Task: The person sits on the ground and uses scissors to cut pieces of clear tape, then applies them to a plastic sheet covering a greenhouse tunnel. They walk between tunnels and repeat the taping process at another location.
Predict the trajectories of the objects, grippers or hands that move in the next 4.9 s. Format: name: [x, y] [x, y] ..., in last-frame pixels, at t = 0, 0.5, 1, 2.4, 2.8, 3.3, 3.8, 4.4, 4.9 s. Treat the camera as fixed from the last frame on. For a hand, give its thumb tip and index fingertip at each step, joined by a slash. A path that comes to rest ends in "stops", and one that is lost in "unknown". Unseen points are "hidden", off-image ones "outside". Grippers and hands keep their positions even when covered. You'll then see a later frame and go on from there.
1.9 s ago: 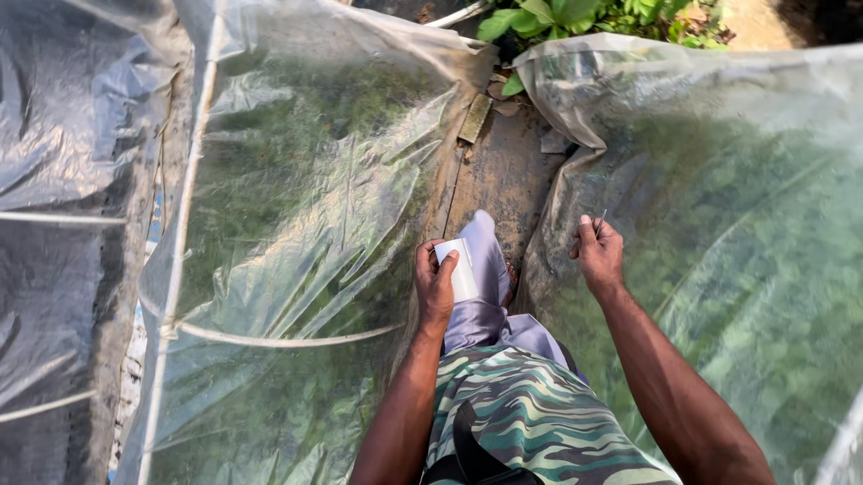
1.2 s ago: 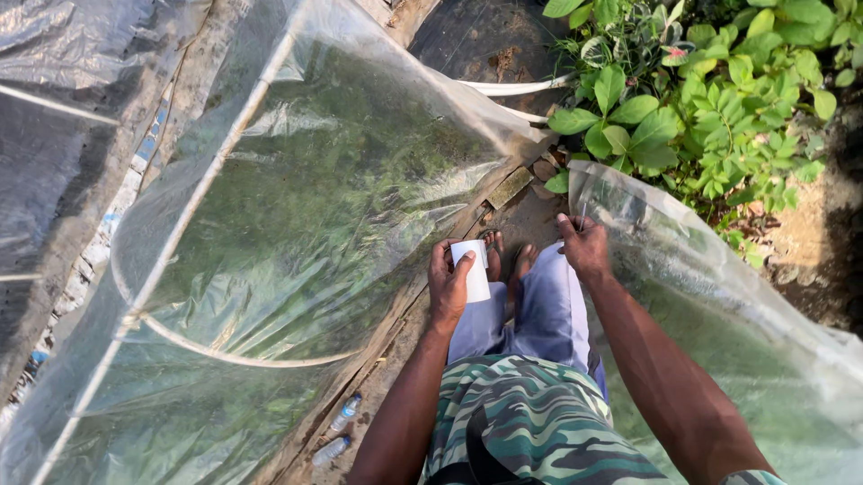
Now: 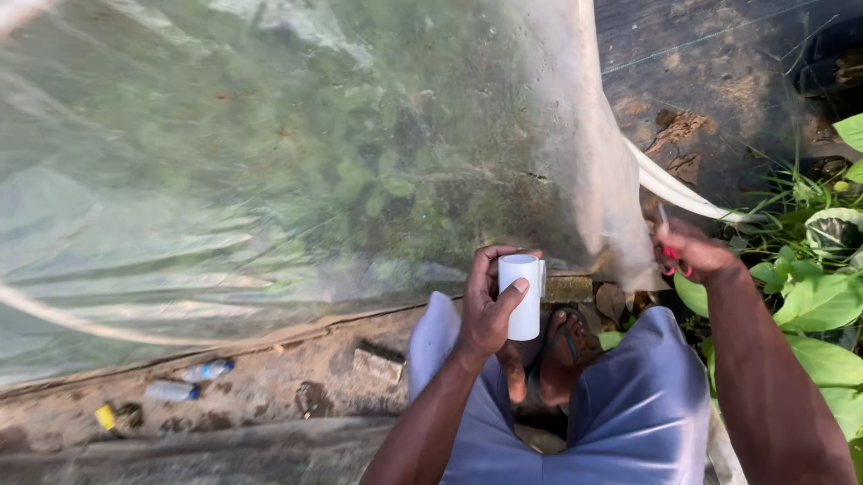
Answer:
white roll of clear tape: [520, 296] [504, 275] [494, 282] [505, 260] [500, 247] [517, 254] [527, 251] [533, 252] [551, 261]
red-handled scissors: [669, 247] [671, 217] [732, 190] [720, 116] [744, 74] [726, 136] [659, 177] [645, 225] [632, 267]
translucent plastic tunnel sheet: [310, 168] [398, 199] [385, 212] [396, 224] [384, 230] [413, 280] stops
left hand: [522, 279]/[511, 249] [501, 271]/[497, 234] [492, 273]/[484, 238] [505, 250]/[497, 217] [499, 234]/[489, 205] [518, 243]/[510, 209] [529, 241]/[523, 207] [535, 242]/[527, 206] [556, 255]/[545, 215]
right hand: [653, 225]/[633, 222] [635, 235]/[631, 203] [712, 158]/[713, 165] [720, 75]/[699, 95] [717, 33]/[720, 44] [714, 130]/[732, 114] [643, 160]/[641, 141] [646, 190]/[635, 176] [590, 262]/[595, 237]

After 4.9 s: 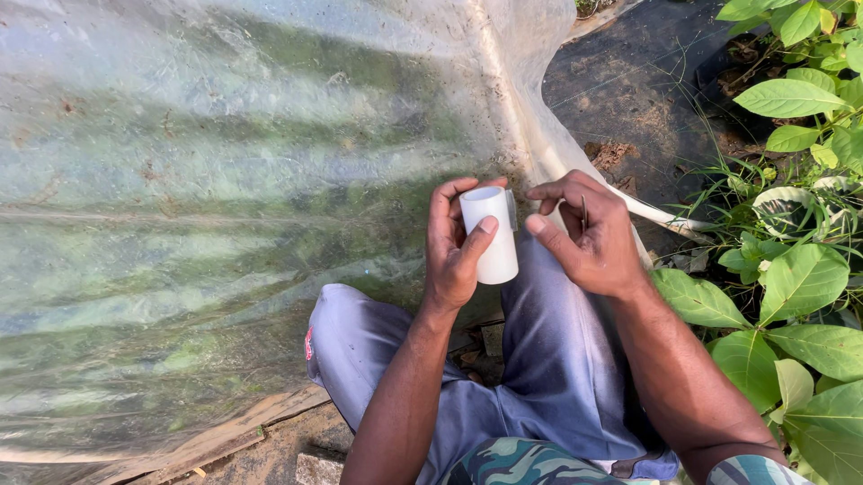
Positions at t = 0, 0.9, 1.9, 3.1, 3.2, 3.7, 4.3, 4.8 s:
white roll of clear tape: [489, 234] [503, 245] [479, 214] [448, 197] [450, 191] [455, 184] [460, 182] [461, 179]
red-handled scissors: [584, 222] [578, 221] [587, 194] [602, 165] [598, 159] [586, 151] [588, 144] [587, 141]
left hand: [492, 221]/[473, 183] [506, 252]/[513, 218] [507, 207]/[465, 196] [479, 185]/[436, 174] [475, 186]/[436, 168] [488, 176]/[433, 168] [490, 173]/[438, 167] [491, 170]/[439, 163]
right hand: [534, 226]/[534, 197] [526, 235]/[534, 232] [535, 199]/[544, 200] [546, 165]/[562, 169] [533, 166]/[559, 165] [508, 167]/[561, 157] [510, 162]/[562, 150] [510, 159]/[562, 144]

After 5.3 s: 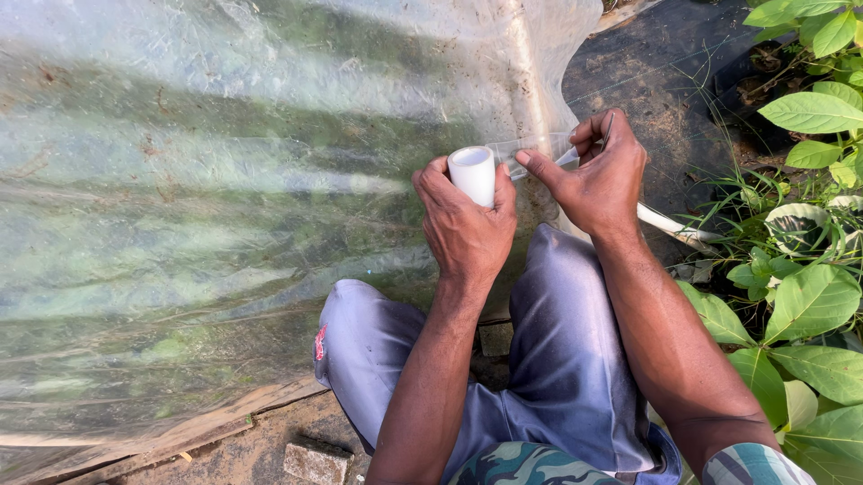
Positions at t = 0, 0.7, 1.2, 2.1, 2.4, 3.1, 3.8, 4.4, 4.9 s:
right hand: [522, 155]/[580, 142] [535, 141]/[575, 143] [533, 158]/[577, 142] [546, 166]/[568, 129] [552, 160]/[574, 123] [542, 151]/[564, 145] [549, 151]/[569, 146] [549, 138]/[568, 138] [550, 140]/[570, 145]

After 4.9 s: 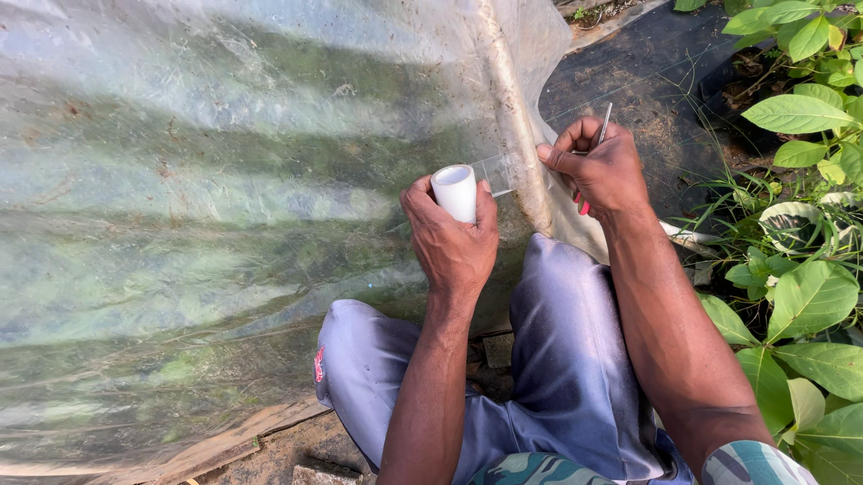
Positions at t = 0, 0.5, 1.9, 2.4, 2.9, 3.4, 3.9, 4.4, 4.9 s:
white roll of clear tape: [456, 195] [453, 196] [456, 199] [457, 211] stops
red-handled scissors: [595, 158] [590, 147] [571, 234] [521, 257] [531, 254] [509, 237] [505, 234] stops
translucent plastic tunnel sheet: [289, 213] [286, 211] [266, 216] stops
left hand: [484, 188]/[436, 178] [483, 188]/[436, 178] [481, 193]/[442, 174] [464, 192]/[443, 168] [460, 187]/[438, 160] [458, 189]/[442, 168] stops
right hand: [538, 151]/[558, 156] [532, 139]/[552, 143] [553, 254]/[565, 242] [534, 286]/[505, 242] [530, 289]/[526, 275] [513, 258]/[506, 257] [507, 262]/[502, 255] stops

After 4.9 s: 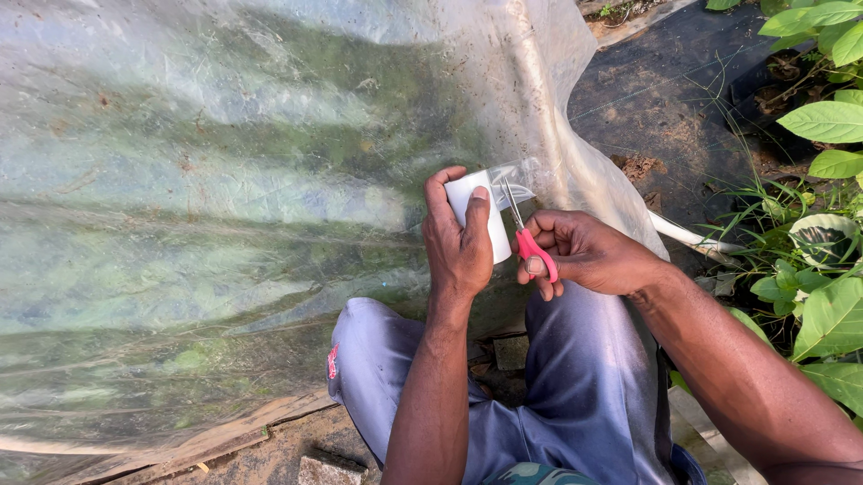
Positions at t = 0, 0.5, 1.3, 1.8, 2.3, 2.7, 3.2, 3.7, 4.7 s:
red-handled scissors: [523, 236] [525, 235] [529, 240] [523, 229] [520, 225] [522, 225] [521, 224] [517, 217] [517, 213]
right hand: [526, 265]/[526, 261] [527, 264]/[525, 256] [532, 263]/[531, 263] [526, 258]/[524, 252] [524, 253]/[520, 246] [522, 255]/[524, 247] [523, 256]/[522, 246] [519, 246]/[514, 234] [520, 247]/[516, 232]

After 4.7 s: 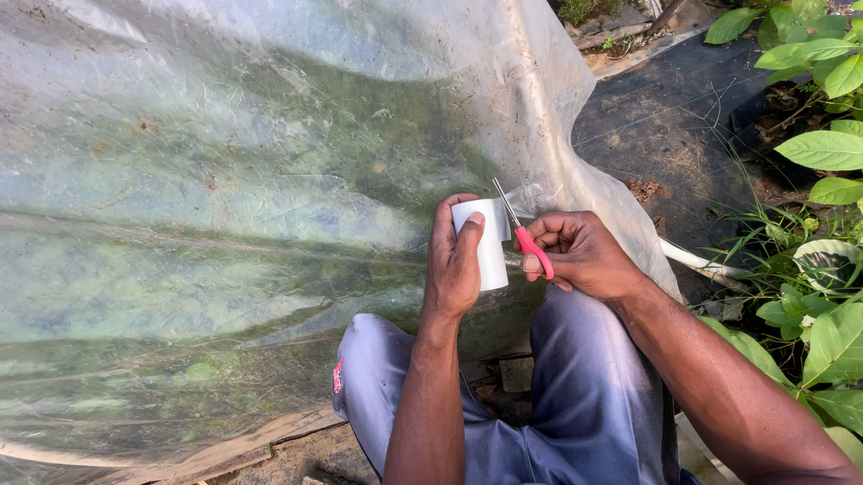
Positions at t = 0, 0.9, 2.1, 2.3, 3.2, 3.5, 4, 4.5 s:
white roll of clear tape: [480, 244] [468, 252] [564, 277] [563, 277] [543, 267] [540, 264] [532, 270] [548, 269]
red-handled scissors: [522, 234] [662, 201] [651, 175] [649, 175] stops
left hand: [474, 217]/[476, 201] [452, 231]/[455, 201] [573, 285]/[532, 187] [574, 284]/[526, 188] [550, 262]/[515, 183] [549, 257]/[509, 175] [541, 268]/[516, 190] [555, 273]/[542, 199]
right hand: [524, 267]/[520, 252] [617, 173]/[639, 184] [606, 173]/[610, 171] stops

